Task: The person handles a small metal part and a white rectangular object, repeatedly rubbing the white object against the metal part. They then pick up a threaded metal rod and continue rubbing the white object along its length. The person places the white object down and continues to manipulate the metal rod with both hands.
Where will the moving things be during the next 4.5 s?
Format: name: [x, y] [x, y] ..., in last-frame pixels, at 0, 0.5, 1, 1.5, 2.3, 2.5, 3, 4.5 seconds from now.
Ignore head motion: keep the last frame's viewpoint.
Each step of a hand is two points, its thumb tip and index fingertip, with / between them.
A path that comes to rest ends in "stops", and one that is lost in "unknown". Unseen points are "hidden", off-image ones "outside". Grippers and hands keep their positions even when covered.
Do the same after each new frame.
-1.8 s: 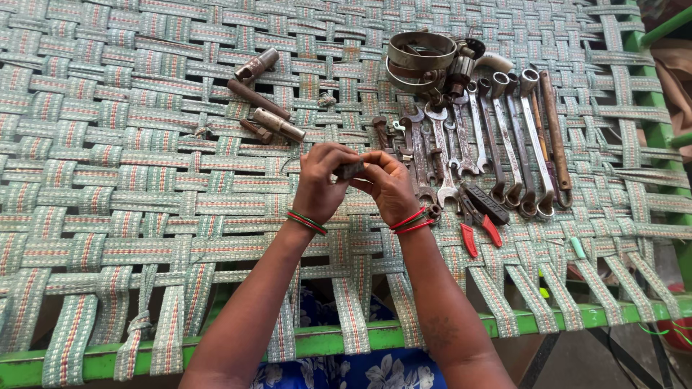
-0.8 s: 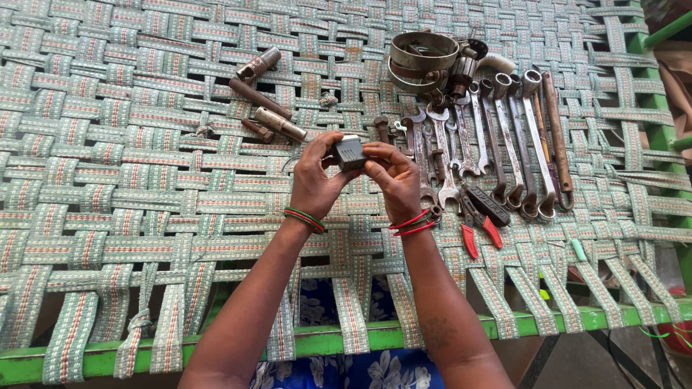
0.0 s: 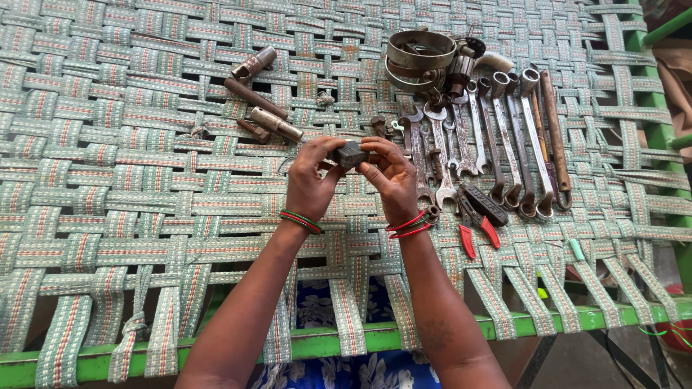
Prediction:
small dark block with cream end: [349, 156] [349, 156] [349, 155] [351, 156] [352, 157] [350, 150] [346, 153] [342, 170]
left hand: [344, 167]/[346, 141] [344, 164]/[345, 142] [343, 165]/[344, 142] [344, 165]/[340, 146] [349, 168]/[345, 146] [351, 165]/[335, 136] [346, 156]/[336, 135] [326, 150]/[340, 158]
right hand: [362, 167]/[364, 147] [365, 163]/[364, 143] [367, 162]/[369, 142] [372, 158]/[367, 153] [370, 162]/[371, 152] [364, 167]/[372, 156] [357, 173]/[364, 149] [344, 181]/[340, 153]

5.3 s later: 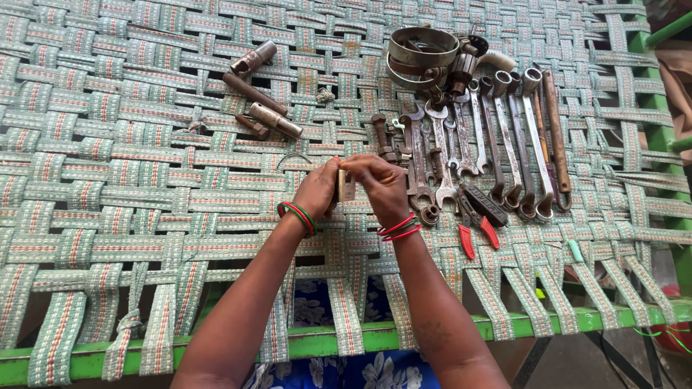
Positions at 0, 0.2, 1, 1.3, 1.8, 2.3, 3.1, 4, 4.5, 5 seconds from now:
small dark block with cream end: [345, 184] [344, 182] [341, 182] [340, 176] [340, 180] [340, 179] [343, 175] [378, 204] [399, 219] hidden
left hand: [332, 158]/[344, 174] [332, 153]/[342, 185] [329, 154]/[334, 188] [327, 150]/[335, 179] [331, 149]/[330, 173] [331, 149]/[330, 174] [326, 149]/[337, 175] [370, 196]/[364, 197] [388, 227]/[384, 220] [309, 156]/[315, 138]
right hand: [352, 168]/[344, 166] [358, 163]/[346, 161] [349, 173]/[351, 164] [357, 172]/[355, 160] [357, 175]/[356, 166] [355, 177]/[356, 167] [365, 166]/[360, 157] [406, 142]/[403, 137] [404, 143]/[401, 139] [371, 157]/[369, 149]

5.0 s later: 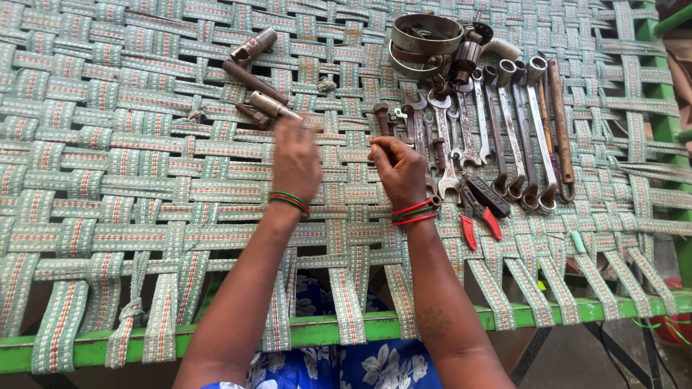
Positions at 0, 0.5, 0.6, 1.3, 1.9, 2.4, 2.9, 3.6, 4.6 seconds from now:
short rusty threaded bolt with nut: [253, 116] [247, 126] [245, 127] [339, 158] [342, 162] [344, 159] [342, 158] [345, 157] [348, 156]
left hand: [311, 146]/[317, 129] [273, 145]/[256, 126] [270, 141]/[256, 125] [340, 146]/[347, 147] [343, 154]/[339, 152] [344, 153]/[341, 148] [345, 149]/[342, 148] stops
right hand: [374, 148]/[372, 140] [357, 157]/[358, 149] [355, 159]/[355, 150] [350, 160]/[349, 153] [343, 173]/[347, 159] [343, 168]/[352, 156] [354, 158]/[348, 150] [356, 158]/[350, 147] [353, 164]/[354, 146]

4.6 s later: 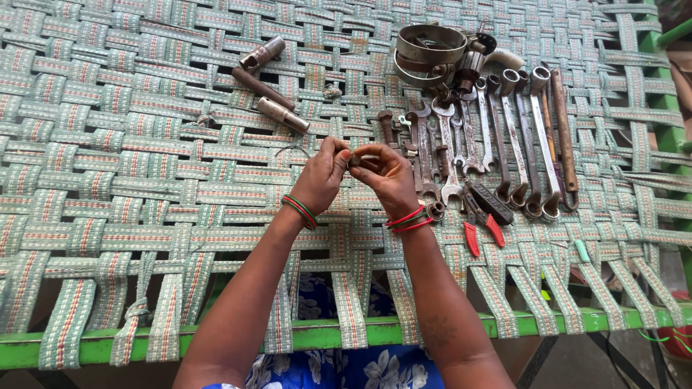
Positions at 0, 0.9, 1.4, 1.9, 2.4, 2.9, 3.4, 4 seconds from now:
left hand: [348, 151]/[345, 152] [352, 154]/[347, 153] [353, 157]/[351, 154] [352, 165]/[355, 153] [350, 163]/[355, 150] [347, 157]/[350, 150] stops
right hand: [354, 168]/[356, 150] [357, 171]/[357, 149] [361, 165]/[365, 142] [361, 158]/[354, 151] [360, 161]/[358, 150] [362, 167]/[364, 145] [364, 157]/[359, 148] [367, 165]/[366, 144]

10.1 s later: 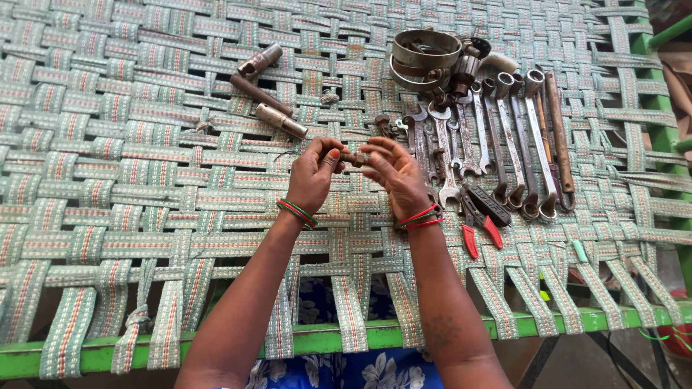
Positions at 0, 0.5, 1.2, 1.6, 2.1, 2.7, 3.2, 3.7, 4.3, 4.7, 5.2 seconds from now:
left hand: [338, 150]/[343, 152] [339, 149]/[343, 151] [338, 147]/[342, 150] [337, 147]/[342, 149] [333, 146]/[338, 148] [332, 145]/[340, 148] [329, 144]/[337, 147] [328, 143]/[336, 146] stops
right hand: [376, 157]/[373, 144] [368, 157]/[361, 154] [371, 155]/[360, 154] [363, 158]/[354, 154] [364, 172]/[361, 149] [362, 161]/[354, 155] [370, 162]/[364, 148] [362, 166]/[358, 153] [362, 158]/[354, 156] [364, 160]/[357, 156] [364, 172]/[366, 148]

